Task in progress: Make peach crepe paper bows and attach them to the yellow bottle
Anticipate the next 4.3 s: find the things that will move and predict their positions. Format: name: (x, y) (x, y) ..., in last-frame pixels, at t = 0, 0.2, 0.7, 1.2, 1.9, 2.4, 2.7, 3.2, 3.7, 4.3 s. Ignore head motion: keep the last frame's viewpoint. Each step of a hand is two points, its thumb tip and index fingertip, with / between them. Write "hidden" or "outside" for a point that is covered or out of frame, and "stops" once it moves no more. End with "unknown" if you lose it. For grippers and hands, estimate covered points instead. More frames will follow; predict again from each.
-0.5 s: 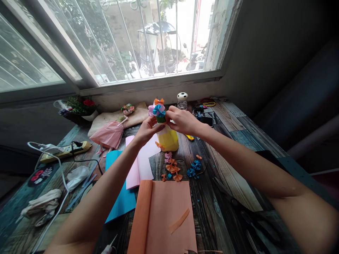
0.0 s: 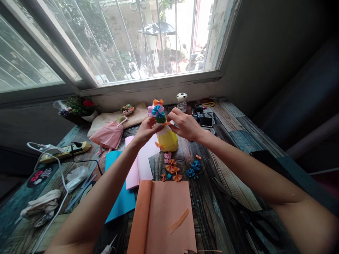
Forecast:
small peach crepe paper piece: (167, 123) (167, 124) (165, 124) (164, 124) (164, 124) (165, 124) (166, 124) (167, 123) (175, 125) (179, 176)
left hand: (165, 126)/(165, 118) (165, 126)/(165, 118) (165, 126)/(164, 118) (164, 126)/(164, 118) (164, 127)/(164, 117) (164, 126)/(163, 118) (164, 127)/(164, 118) (164, 128)/(162, 117) (158, 127)/(151, 116) (179, 182)/(178, 190)
right hand: (171, 124)/(169, 122) (170, 124)/(170, 122) (169, 122)/(169, 124) (166, 124)/(167, 125) (166, 122)/(166, 123) (167, 124)/(168, 124) (174, 126)/(174, 125) (177, 130)/(176, 130) (177, 123)/(176, 126) (188, 179)/(181, 177)

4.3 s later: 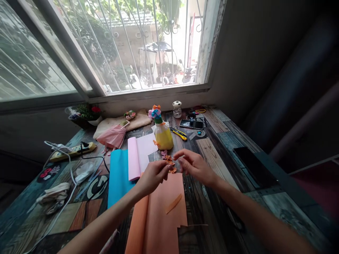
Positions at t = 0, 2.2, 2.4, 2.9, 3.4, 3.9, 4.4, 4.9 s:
small peach crepe paper piece: (173, 159) hidden hidden (166, 174) (167, 182) (167, 184) (168, 188) (162, 196)

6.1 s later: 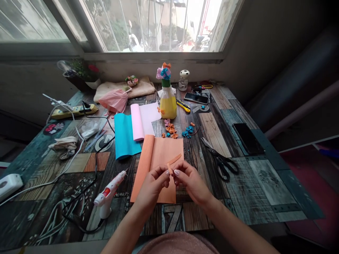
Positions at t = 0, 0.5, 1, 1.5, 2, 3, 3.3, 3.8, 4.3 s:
small peach crepe paper piece: (170, 170) (174, 157) (176, 158) (176, 163) (184, 159) (184, 150) stops
long peach crepe paper strip: (175, 159) (175, 159) (175, 159) (175, 159) (176, 158) (174, 109) (169, 88) (166, 89) (166, 89)
left hand: (172, 170)/(171, 172) (176, 158)/(177, 158) (178, 156)/(177, 160) (177, 162)/(176, 166) (173, 163)/(174, 162) (172, 110)/(170, 111) (166, 88)/(163, 92) stops
right hand: (174, 171)/(174, 173) (178, 161)/(179, 158) (179, 155)/(180, 157) (178, 165)/(178, 165) (183, 157)/(184, 158) (178, 105)/(181, 109) (172, 84)/(176, 88) (170, 86)/(174, 88) (169, 86)/(173, 88)

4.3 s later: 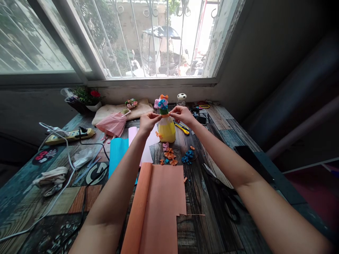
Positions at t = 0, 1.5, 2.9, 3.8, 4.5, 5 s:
white hot glue gun: (95, 249) (95, 249) (87, 247) (150, 146) (152, 145) (147, 168)
long peach crepe paper strip: (165, 116) (167, 180) stops
left hand: (165, 116)/(160, 117) (165, 185)/(164, 181) outside/(94, 247) (161, 155)/(157, 155) (162, 153)/(159, 153) (159, 175)/(157, 173)
right hand: (167, 114)/(172, 115) (190, 173)/(191, 174) (195, 186)/(194, 185) (195, 174)/(193, 176) (191, 159)/(190, 162) (191, 184)/(187, 184)

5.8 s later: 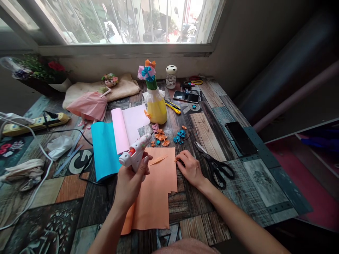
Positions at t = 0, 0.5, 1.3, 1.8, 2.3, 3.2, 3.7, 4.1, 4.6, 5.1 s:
white hot glue gun: (135, 152) (137, 151) (141, 144) (143, 127) (155, 107) stops
small peach crepe paper piece: (176, 159) (176, 159) (176, 159) (179, 140) (175, 118) stops
left hand: (148, 158)/(148, 159) (149, 158)/(149, 157) (153, 150)/(153, 151) (153, 135)/(151, 134) (159, 115)/(155, 116) stops
right hand: (179, 161)/(176, 161) (179, 160)/(177, 162) (179, 160)/(177, 161) (183, 142)/(181, 144) (177, 118)/(176, 118) stops

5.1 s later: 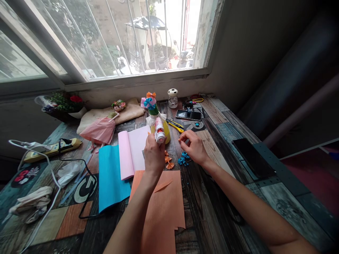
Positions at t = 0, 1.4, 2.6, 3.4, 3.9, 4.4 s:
white hot glue gun: (159, 130) (159, 130) (153, 138) outside (81, 253) (88, 246)
small peach crepe paper piece: (179, 140) (179, 140) (179, 138) (172, 130) (167, 127) (164, 118)
left hand: (162, 138)/(160, 138) (162, 137)/(159, 139) (159, 147)/(156, 146) outside/(82, 253) unknown
right hand: (183, 142)/(181, 143) (183, 142)/(181, 143) (183, 140)/(181, 140) (173, 130)/(174, 131) (171, 128)/(171, 129) (167, 120)/(167, 122)

